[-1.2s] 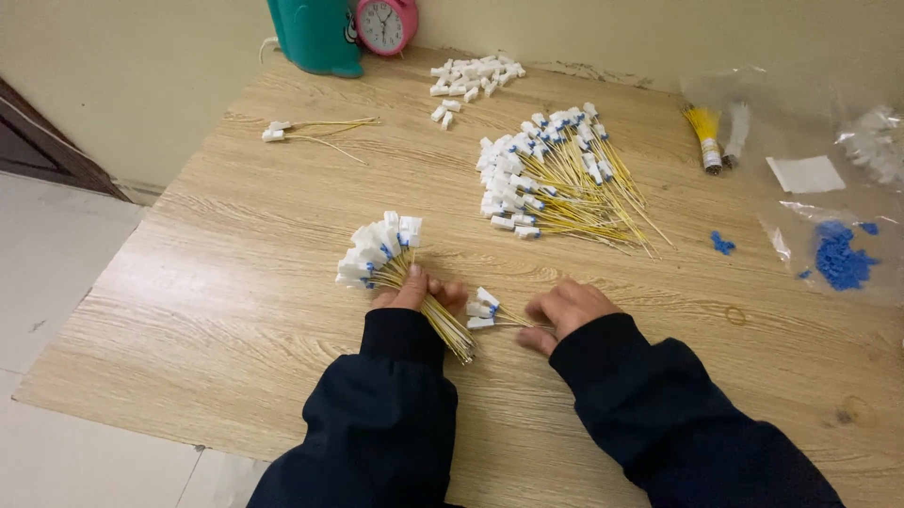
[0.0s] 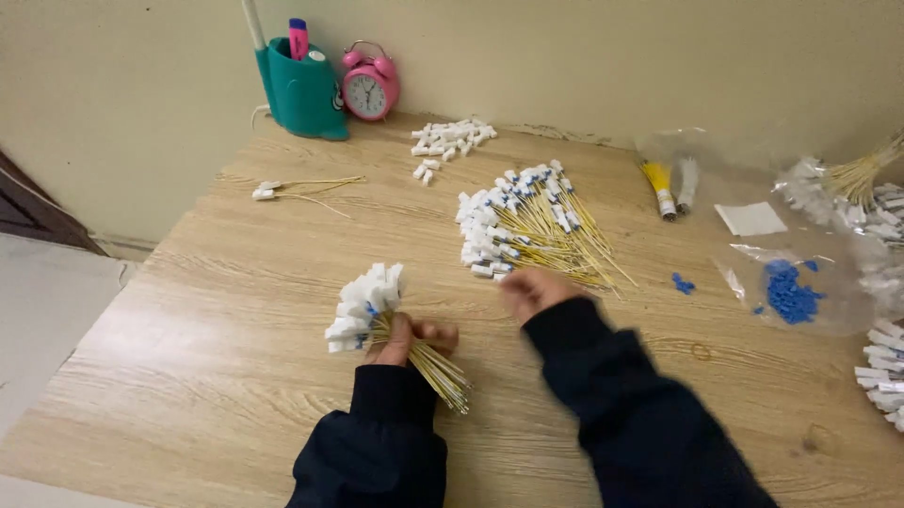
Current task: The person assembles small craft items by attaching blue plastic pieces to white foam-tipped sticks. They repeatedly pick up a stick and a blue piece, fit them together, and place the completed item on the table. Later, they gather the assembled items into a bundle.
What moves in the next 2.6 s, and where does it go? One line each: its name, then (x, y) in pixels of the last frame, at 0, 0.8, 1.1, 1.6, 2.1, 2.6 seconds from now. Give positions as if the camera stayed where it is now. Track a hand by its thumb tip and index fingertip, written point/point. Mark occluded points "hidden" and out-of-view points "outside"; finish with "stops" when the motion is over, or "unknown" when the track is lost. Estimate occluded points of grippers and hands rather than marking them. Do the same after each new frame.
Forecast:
small bunch of white-tipped yellow sticks: hidden (498, 321) (496, 326) (507, 335) stops
right hand: (509, 303)/(503, 288) (516, 322)/(523, 317) (506, 313)/(515, 305) (538, 342)/(545, 330) (523, 332)/(531, 326) (519, 320)/(523, 313)

